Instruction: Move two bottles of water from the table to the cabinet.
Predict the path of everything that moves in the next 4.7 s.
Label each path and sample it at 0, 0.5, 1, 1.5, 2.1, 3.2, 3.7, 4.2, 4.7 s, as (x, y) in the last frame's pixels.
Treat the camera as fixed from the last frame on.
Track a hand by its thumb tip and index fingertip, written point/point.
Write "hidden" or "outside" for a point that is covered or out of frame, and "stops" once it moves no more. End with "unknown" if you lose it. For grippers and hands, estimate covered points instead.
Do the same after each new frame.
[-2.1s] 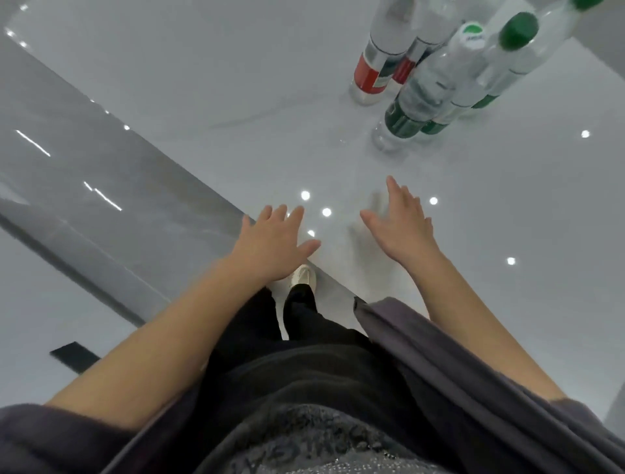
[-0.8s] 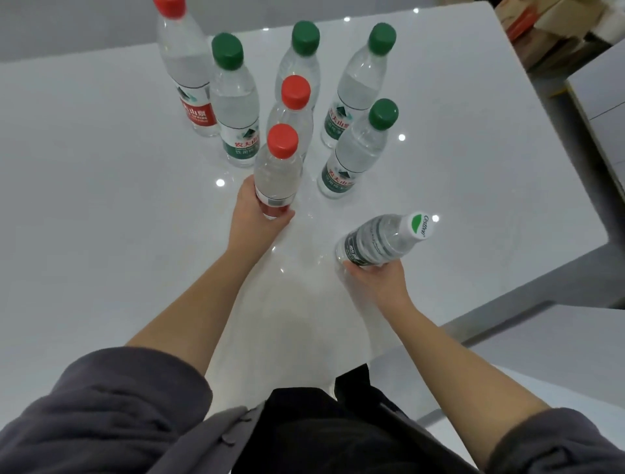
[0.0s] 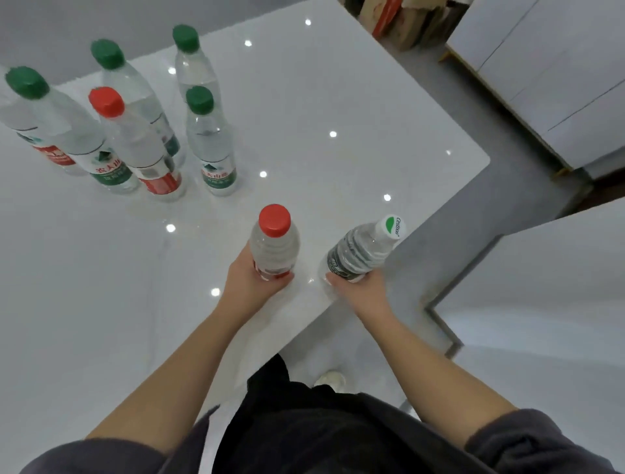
white-capped water bottle with dark green label: (359, 251) outside hidden hidden hidden outside outside outside outside
red-capped water bottle with red label: (274, 244) (569, 261) hidden hidden hidden outside outside outside outside
left hand: (292, 275)/(275, 255) (553, 323)/(543, 280) outside unknown
right hand: (328, 278)/(342, 260) (591, 332)/outside unknown

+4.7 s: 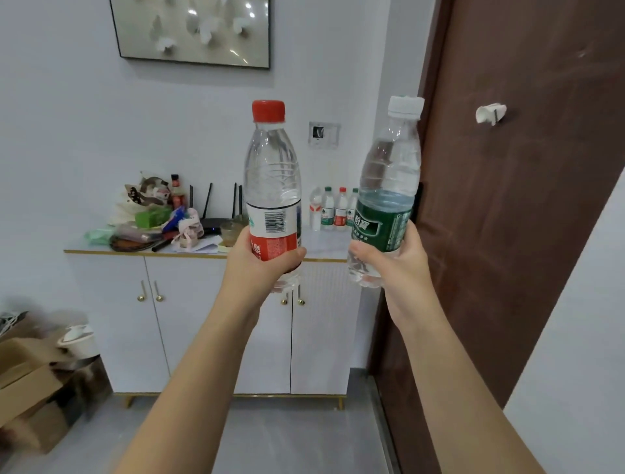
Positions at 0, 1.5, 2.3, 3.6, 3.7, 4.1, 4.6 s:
white-capped water bottle with dark green label: (385, 193) (367, 199) (355, 226) (359, 221) stops
red-capped water bottle with red label: (272, 195) (325, 189) (335, 213) (343, 211) stops
left hand: (305, 251)/(282, 225) (333, 212)/(325, 202) (341, 232)/(334, 225) (347, 231)/(338, 225) (347, 231)/(338, 225) (342, 231)/(327, 223) (318, 252)/(296, 256)
right hand: (353, 248)/(373, 217) (348, 210)/(360, 200) (347, 233)/(355, 225) (352, 230)/(360, 227) (352, 230)/(360, 227) (350, 238)/(358, 234) (317, 255)/(312, 242)

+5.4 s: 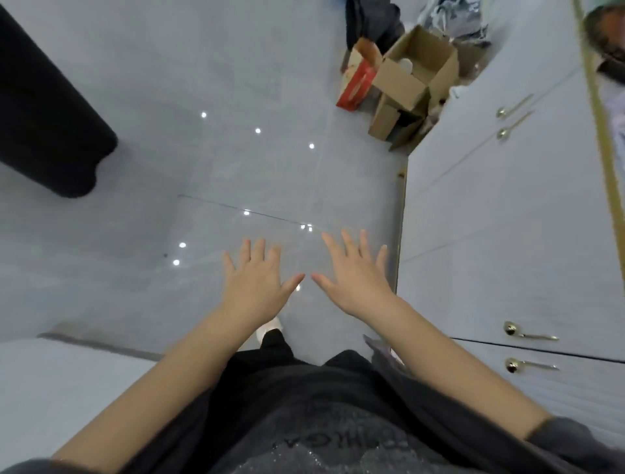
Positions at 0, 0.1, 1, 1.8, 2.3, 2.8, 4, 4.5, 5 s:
left hand: (301, 270)/(275, 238) (276, 261)/(250, 235) (60, 187)/(30, 193) outside outside outside outside outside outside
right hand: (313, 269)/(327, 230) (289, 257)/(302, 219) (91, 184)/(85, 160) outside outside outside outside outside outside

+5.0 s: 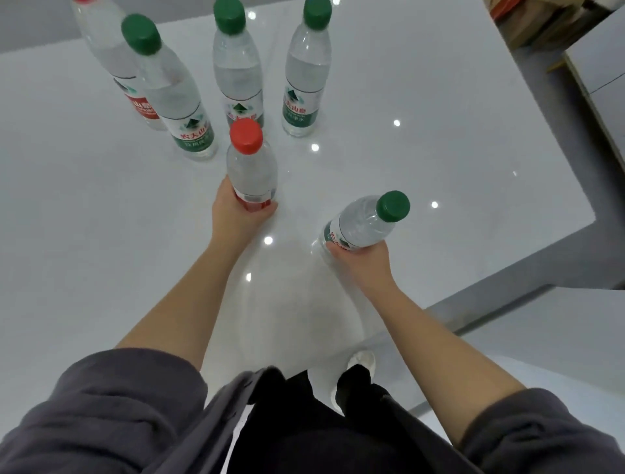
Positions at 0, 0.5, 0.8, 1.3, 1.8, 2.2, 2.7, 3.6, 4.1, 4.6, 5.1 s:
green-capped water bottle with green label: (361, 224) (526, 337) outside outside hidden hidden hidden outside outside outside outside
red-capped water bottle with red label: (251, 168) (404, 267) (570, 332) outside hidden hidden hidden outside outside outside outside
left hand: (276, 201)/(252, 182) (439, 316)/(420, 297) (602, 403)/(579, 365) outside unknown
right hand: (328, 245)/(339, 241) (452, 332)/(464, 320) (608, 417)/outside outside unknown

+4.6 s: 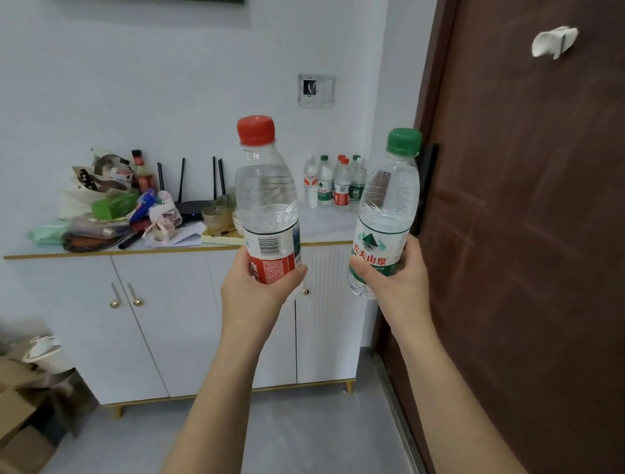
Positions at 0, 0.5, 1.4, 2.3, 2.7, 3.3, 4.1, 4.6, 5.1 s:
green-capped water bottle with green label: (386, 213) (358, 188) (347, 213) (336, 209) (330, 200) (331, 200) (325, 197) (325, 197) hidden
red-capped water bottle with red label: (268, 207) (293, 185) (311, 206) (313, 200) (312, 193) (312, 193) (309, 192) (309, 192) hidden
left hand: (304, 267)/(278, 243) (319, 213)/(301, 199) (321, 214)/(312, 209) (321, 211)/(309, 201) (319, 206)/(310, 201) (319, 206)/(313, 196) (317, 217)/(298, 210) (316, 269)/(289, 271) (322, 361)/(298, 388)
right hand: (351, 261)/(379, 232) (338, 205)/(355, 187) (330, 209)/(342, 201) (328, 214)/(337, 206) (327, 207)/(335, 204) (328, 205)/(333, 207) (327, 219)/(331, 209) (319, 261)/(302, 253) (323, 355)/(293, 358)

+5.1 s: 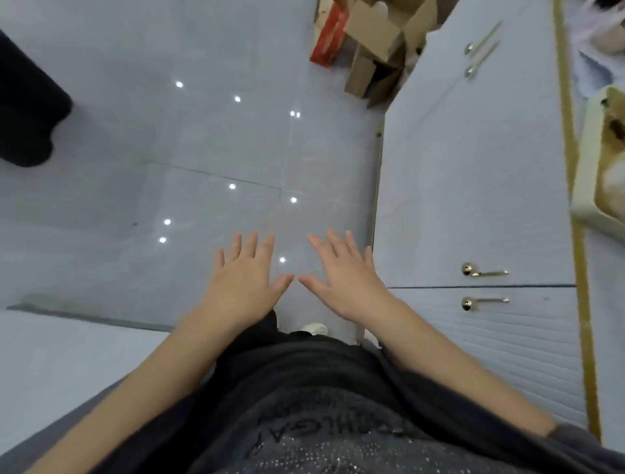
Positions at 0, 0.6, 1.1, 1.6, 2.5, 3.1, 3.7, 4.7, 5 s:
left hand: (290, 267)/(267, 227) (111, 250)/(72, 239) (5, 178)/outside outside outside outside outside outside outside
right hand: (299, 272)/(312, 230) (142, 236)/(138, 198) (25, 164)/(15, 140) outside outside outside outside outside outside

